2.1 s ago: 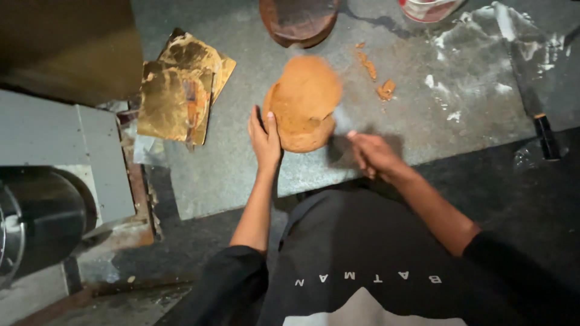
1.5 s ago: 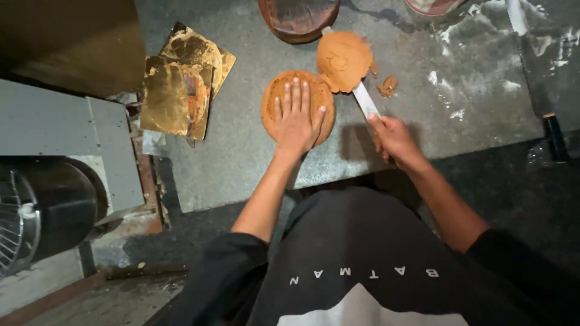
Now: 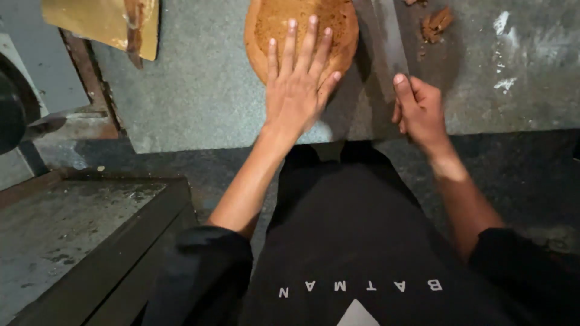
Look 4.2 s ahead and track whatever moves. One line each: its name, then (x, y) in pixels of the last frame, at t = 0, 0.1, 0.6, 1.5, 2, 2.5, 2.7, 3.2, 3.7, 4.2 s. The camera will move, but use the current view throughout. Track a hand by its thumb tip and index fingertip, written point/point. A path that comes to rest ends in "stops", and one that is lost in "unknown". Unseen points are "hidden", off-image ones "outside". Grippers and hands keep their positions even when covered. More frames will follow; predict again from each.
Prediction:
round sponge cake: (302, 38) (305, 38) (299, 40) (295, 20) (311, 53) (312, 57) (301, 54) (290, 53) stops
long serrated knife with reddish handle: (391, 41) (385, 41) (352, 36) (326, 74) (435, 26) (351, 39) (359, 53) (343, 48) (343, 53) (350, 58)
left hand: (339, 75)/(328, 29) (341, 76)/(330, 32) (257, 69)/(238, 45) outside (312, 40)/(268, 12) (325, 66)/(291, 15) (311, 58)/(273, 12) (305, 61)/(266, 14) (306, 65)/(268, 18) (303, 60)/(266, 18)
right hand: (400, 78)/(399, 105) (395, 77)/(396, 104) (374, 86)/(377, 109) (368, 114)/(375, 130) (424, 88)/(415, 107) (370, 86)/(381, 116) (381, 98)/(392, 130) (368, 95)/(377, 124) (357, 89)/(371, 119) (367, 95)/(381, 126)

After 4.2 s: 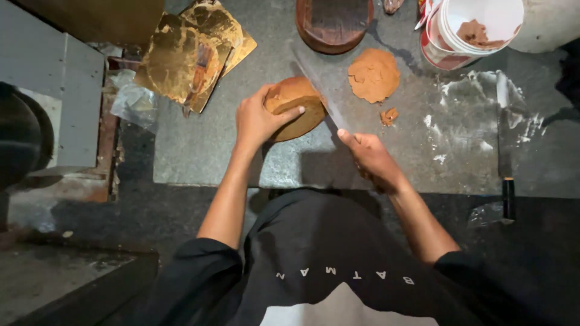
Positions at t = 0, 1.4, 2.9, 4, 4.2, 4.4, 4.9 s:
round sponge cake: (295, 108) (303, 105) (300, 112) (310, 103) (312, 99) (316, 97) (304, 96)
long serrated knife with reddish handle: (331, 109) (324, 105) (318, 111) (324, 90) (332, 104) (322, 94) (327, 96)
left hand: (301, 110)/(279, 88) (310, 115)/(287, 94) (305, 122)/(284, 95) (319, 111)/(297, 86) (322, 106)/(301, 84) (325, 108)/(301, 87) (307, 113)/(287, 82)
right hand: (343, 131)/(354, 155) (338, 133)/(353, 156) (333, 139)/(348, 159) (341, 124)/(353, 146) (346, 133)/(358, 153) (339, 125)/(350, 141) (343, 126)/(355, 148)

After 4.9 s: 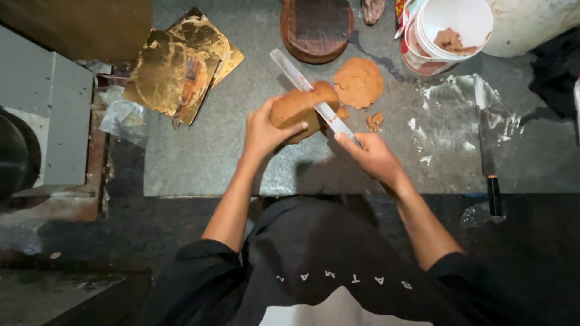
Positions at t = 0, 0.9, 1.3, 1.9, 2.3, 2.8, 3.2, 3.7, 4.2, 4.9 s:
round sponge cake: (303, 110) (311, 112) (311, 105) (304, 117) (305, 116) (306, 112) (300, 120) stops
long serrated knife with reddish handle: (324, 110) (326, 116) (311, 103) (315, 109) (315, 112) (329, 99) (313, 104) (308, 113) (321, 125) (300, 108)
left hand: (305, 126)/(286, 97) (318, 123)/(299, 98) (315, 127)/(297, 98) (307, 127)/(289, 99) (310, 125)/(290, 100) (311, 120)/(290, 98) (306, 124)/(287, 104) (309, 128)/(290, 106) (312, 128)/(293, 104) (307, 124)/(288, 107)
right hand: (341, 138)/(353, 159) (337, 141)/(346, 149) (325, 129)/(332, 137) (329, 137)/(339, 150) (328, 138)/(340, 153) (336, 119)/(350, 146) (324, 131)/(329, 147) (325, 141)/(334, 154) (333, 150)/(340, 162) (312, 135)/(318, 145)

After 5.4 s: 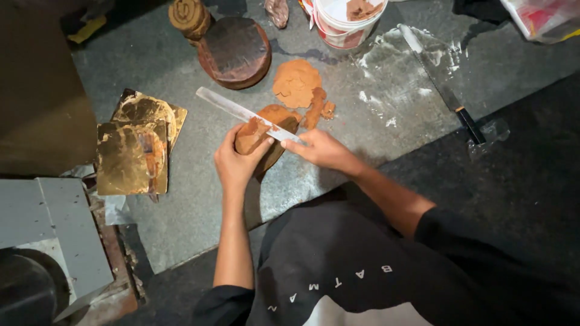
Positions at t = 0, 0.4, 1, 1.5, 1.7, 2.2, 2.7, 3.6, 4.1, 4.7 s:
round sponge cake: (267, 138) (267, 137) (266, 132) (266, 129) (269, 127) (278, 123) (276, 123) (297, 133) (286, 136) (297, 128)
long serrated knife with reddish handle: (266, 125) (275, 129) (259, 129) (252, 128) (252, 129) (254, 134) (255, 129) (302, 123) (314, 108) (303, 117)
left hand: (271, 140)/(244, 126) (270, 139)/(247, 126) (267, 132)/(245, 119) (271, 129)/(247, 113) (274, 129)/(248, 113) (281, 132)/(253, 117) (284, 129)/(255, 116) (303, 143)/(278, 125) (294, 150)/(268, 132) (303, 133)/(282, 116)
right hand: (286, 145)/(303, 155) (295, 150)/(316, 162) (289, 147)/(301, 159) (292, 145)/(304, 158) (297, 143)/(308, 157) (308, 141)/(313, 153) (301, 140)/(311, 153) (328, 156)/(342, 167) (333, 138)/(350, 155) (332, 140)/(342, 155)

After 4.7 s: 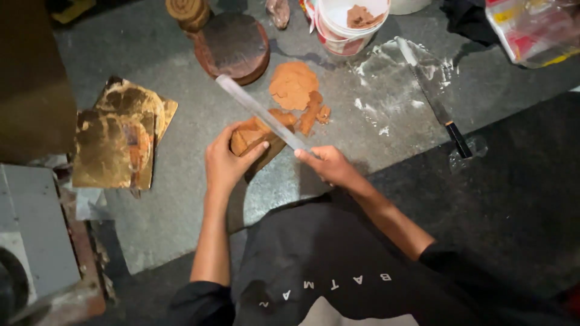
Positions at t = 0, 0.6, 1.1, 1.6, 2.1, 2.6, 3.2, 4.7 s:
round sponge cake: (261, 139) (257, 141) (256, 142) (262, 141) (261, 140) (262, 149) (291, 146) (251, 148)
long serrated knife with reddish handle: (276, 127) (289, 124) (292, 126) (287, 126) (276, 123) (318, 133) (318, 133) (310, 155)
left hand: (267, 145)/(246, 125) (267, 145)/(247, 126) (268, 148)/(251, 127) (271, 150)/(253, 129) (275, 139)/(250, 124) (265, 135)/(240, 123) (302, 130)/(280, 114) (258, 148)/(221, 129)
right hand: (298, 153)/(309, 170) (300, 155)/(315, 173) (298, 156)/(313, 174) (298, 158)/(313, 176) (301, 153)/(316, 173) (455, 145)/(489, 132) (455, 165)/(480, 157) (326, 152)/(322, 143)

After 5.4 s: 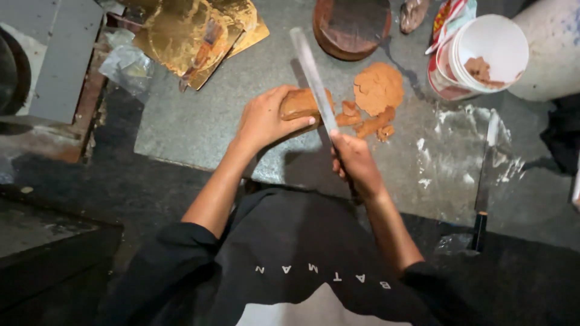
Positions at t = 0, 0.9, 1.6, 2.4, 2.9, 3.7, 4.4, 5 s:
round sponge cake: (304, 109) (309, 111) (310, 110) (305, 108) (308, 106) (298, 106) (307, 107) (314, 101)
long serrated knife with reddish handle: (323, 101) (313, 106) (317, 116) (322, 106) (321, 100) (326, 107) stops
left hand: (313, 120)/(298, 91) (317, 119)/(301, 94) (317, 120)/(302, 94) (312, 119)/(299, 91) (316, 116)/(302, 90) (305, 122)/(288, 93) (314, 122)/(302, 94) (324, 116)/(306, 98)
right hand: (340, 134)/(337, 155) (329, 135)/(333, 157) (331, 147)/(339, 169) (336, 135)/(344, 160) (335, 131)/(341, 155) (340, 136)/(349, 161) stops

